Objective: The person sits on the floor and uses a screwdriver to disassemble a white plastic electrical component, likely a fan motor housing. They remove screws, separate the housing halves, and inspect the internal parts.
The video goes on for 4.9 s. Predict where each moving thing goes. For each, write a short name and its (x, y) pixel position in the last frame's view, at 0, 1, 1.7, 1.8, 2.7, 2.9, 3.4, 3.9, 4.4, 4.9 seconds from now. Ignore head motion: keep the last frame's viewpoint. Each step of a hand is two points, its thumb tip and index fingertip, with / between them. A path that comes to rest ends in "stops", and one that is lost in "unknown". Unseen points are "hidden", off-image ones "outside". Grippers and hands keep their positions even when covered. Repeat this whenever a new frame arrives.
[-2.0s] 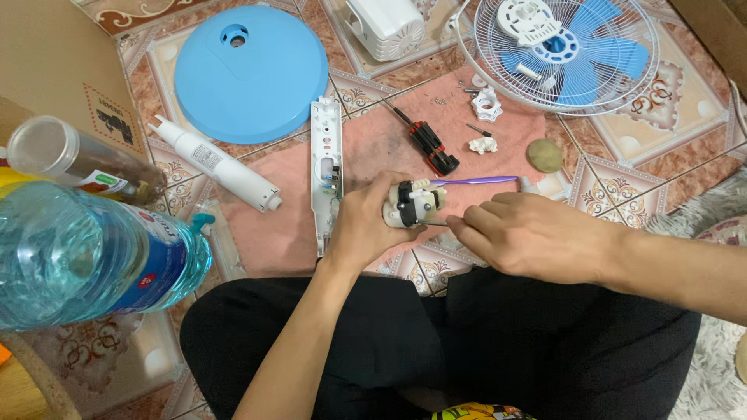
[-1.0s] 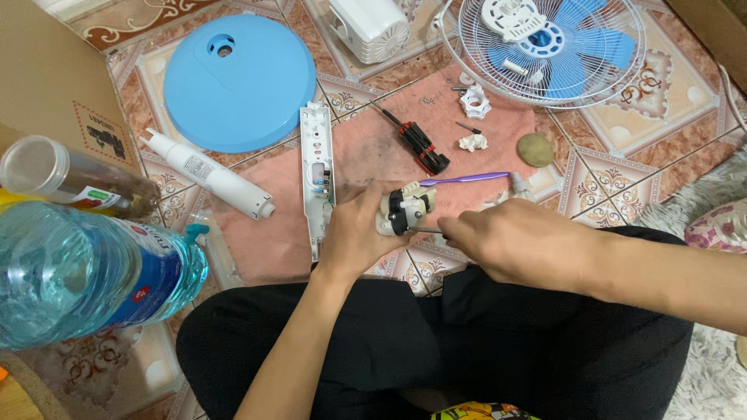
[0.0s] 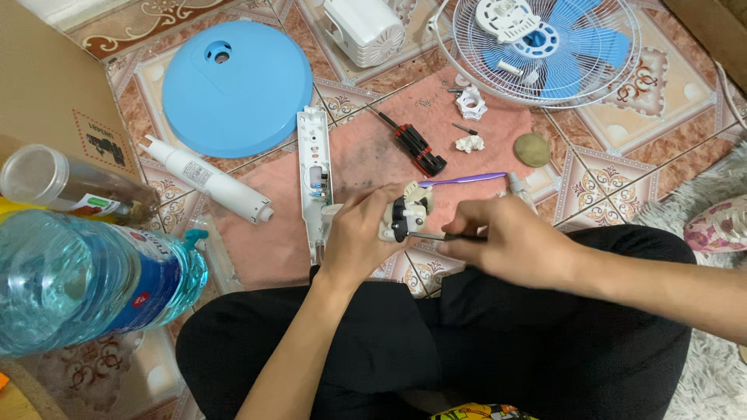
white and cream fan motor assembly: (405, 213) (406, 211) (412, 219) (412, 220) (417, 227) (418, 230) (417, 230) (408, 225) (392, 219) (394, 220)
black-handled screwdriver: (453, 238) (452, 238) (481, 187) (471, 194) (453, 204) (464, 201) (455, 200) (439, 188) stops
left hand: (411, 235)/(400, 194) (416, 233)/(394, 194) (429, 248)/(403, 191) (430, 252)/(410, 193) (432, 258)/(417, 201) (430, 258)/(421, 206) (431, 263)/(421, 208) (420, 254)/(403, 202) (400, 254)/(392, 202) (397, 252)/(394, 200)
right hand: (446, 249)/(452, 241) (450, 234)/(447, 243) (473, 205)/(461, 182) (465, 209)/(449, 187) (442, 195)/(474, 235) (452, 228)/(447, 184) (445, 194)/(440, 182) (438, 175)/(443, 184) (455, 187)/(443, 184) (459, 187)/(452, 188)

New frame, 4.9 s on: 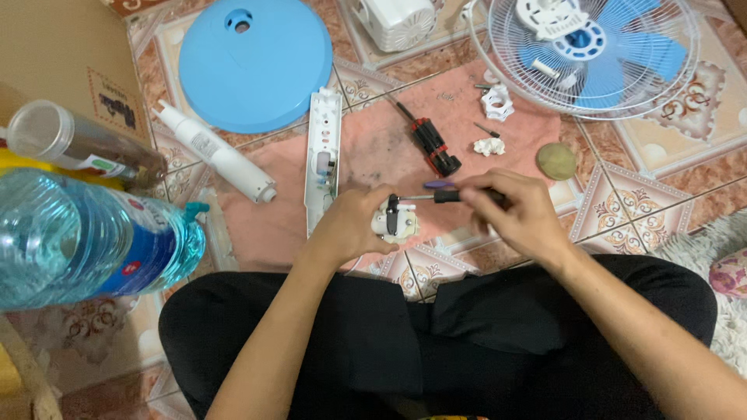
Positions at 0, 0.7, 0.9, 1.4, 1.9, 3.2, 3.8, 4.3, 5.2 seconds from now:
black-handled screwdriver: (448, 196) (452, 198) (453, 205) (458, 207) (465, 213) (448, 229) (448, 227) (448, 232) (440, 234)
right hand: (465, 195)/(458, 195) (469, 190)/(458, 188) (478, 188)/(459, 203) (468, 208)/(457, 213) (475, 223)/(463, 205) (460, 223)/(470, 257) (446, 238)/(442, 224) (451, 243)/(438, 220) (443, 241)/(432, 228)

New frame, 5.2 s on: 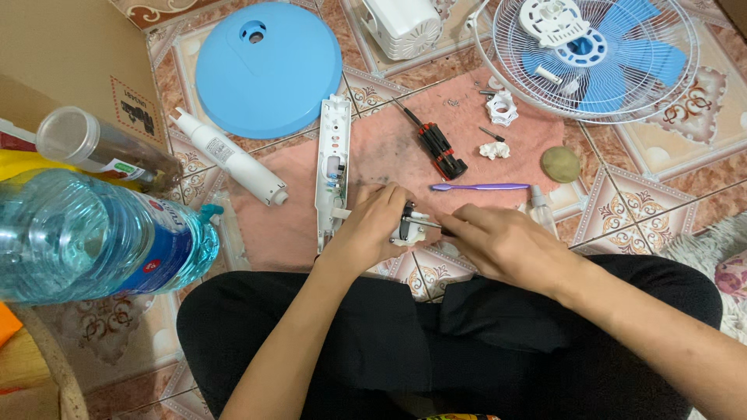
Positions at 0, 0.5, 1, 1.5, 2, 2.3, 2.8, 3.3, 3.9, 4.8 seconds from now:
white and cream fan motor assembly: (405, 224) (406, 223) (407, 224) (406, 226) (407, 225) (405, 223) (406, 226) (405, 226) (403, 233) (409, 209)
black-handled screwdriver: (449, 231) (456, 231) (457, 233) (449, 233) (441, 233) (447, 239) (440, 236) (449, 232) (428, 246) (476, 225)
left hand: (402, 254)/(411, 203) (404, 254)/(406, 205) (404, 258)/(415, 204) (404, 255)/(414, 204) (402, 255)/(414, 206) (399, 255)/(412, 204) (411, 253)/(412, 205) (400, 265)/(413, 207) (397, 263)/(409, 214) (428, 239)/(428, 176)
right hand: (452, 238)/(441, 225) (455, 246)/(446, 223) (451, 219)/(441, 240) (440, 239)/(440, 233) (460, 245)/(444, 230) (437, 232)/(438, 240) (449, 247)/(437, 235) (440, 248)/(436, 220) (433, 260)/(425, 248) (472, 236)/(463, 216)

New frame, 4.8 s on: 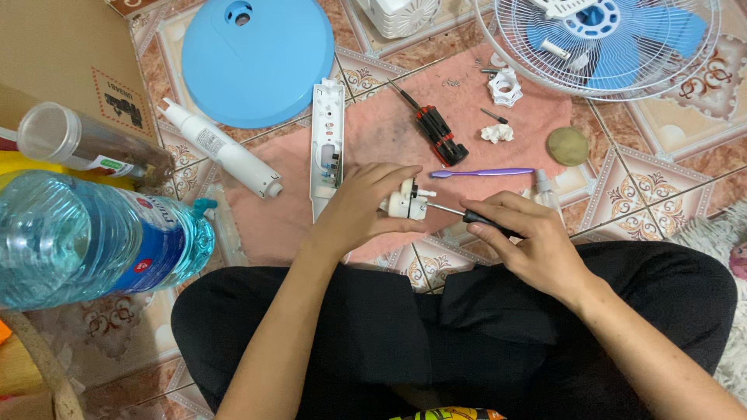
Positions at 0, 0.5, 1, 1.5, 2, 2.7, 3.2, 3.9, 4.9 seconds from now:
black-handled screwdriver: (475, 217) (467, 213) (468, 210) (473, 214) (473, 218) (467, 216) (481, 217) (465, 227) (462, 225)
left hand: (424, 232)/(424, 165) (425, 228)/(424, 160) (425, 228)/(426, 173) (426, 233)/(428, 178) (423, 234)/(431, 179) (422, 236)/(427, 179) (415, 230)/(416, 162) (400, 223)/(417, 160) (400, 223)/(413, 164)
right hand: (470, 229)/(460, 208) (462, 222)/(451, 202) (465, 218)/(455, 200) (466, 224)/(454, 202) (463, 227)/(466, 217) (464, 214)/(464, 221) (470, 229)/(469, 206) (452, 237)/(449, 217) (449, 227)/(445, 216)

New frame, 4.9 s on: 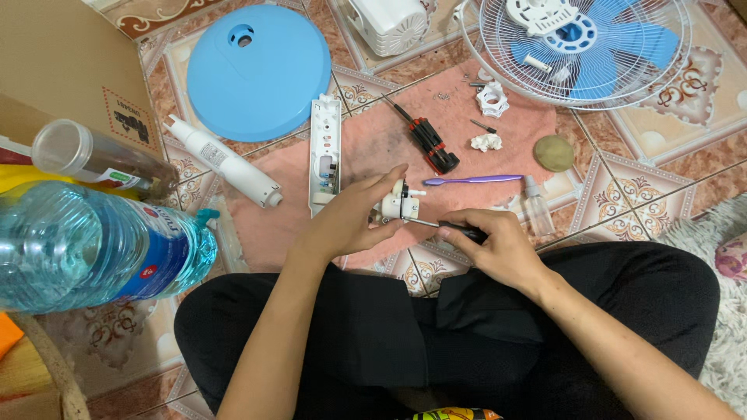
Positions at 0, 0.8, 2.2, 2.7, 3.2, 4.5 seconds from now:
white and cream fan motor assembly: (397, 203) (399, 206) (405, 207) (402, 208) (409, 210) (352, 214)
black-handled screwdriver: (453, 229) (450, 229) (450, 226) (448, 225) (457, 233) (478, 220)
left hand: (395, 228)/(405, 172) (403, 225)/(407, 167) (404, 225)/(411, 166) (405, 225)/(412, 167) (408, 229)/(417, 171) (395, 240)/(373, 161)
right hand: (441, 231)/(437, 220) (442, 229)/(437, 229) (439, 230)/(440, 231) (440, 231)/(441, 231) (443, 225)/(444, 240) (471, 231)/(479, 214)

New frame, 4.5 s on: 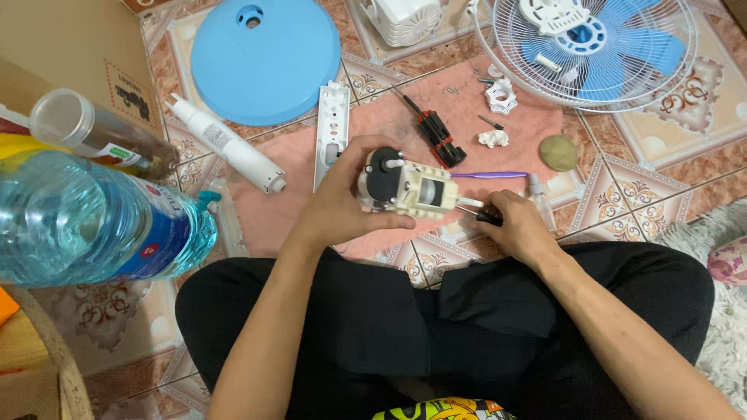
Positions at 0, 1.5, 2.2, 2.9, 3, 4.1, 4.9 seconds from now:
black-handled screwdriver: (484, 215) hidden (497, 228) stops
round olive-green sponge: (558, 153) (558, 153) (558, 153) (571, 142) (564, 156) stops
small clear spray bottle: (540, 204) (540, 204) (540, 204) (540, 204) (540, 204) (506, 283) (525, 251)
left hand: (411, 227)/(394, 146) (349, 156)/(297, 127) (332, 152)/(300, 126) (369, 150)/(464, 138) (373, 157)/(470, 145) (424, 184)/(481, 179) (467, 209)/(485, 207)
right hand: (475, 225)/(484, 209) (427, 204)/(425, 189) (410, 202)/(439, 174) (550, 157)/(576, 137) (536, 174)/(576, 150) (514, 264)/(505, 221) (508, 256)/(518, 221)

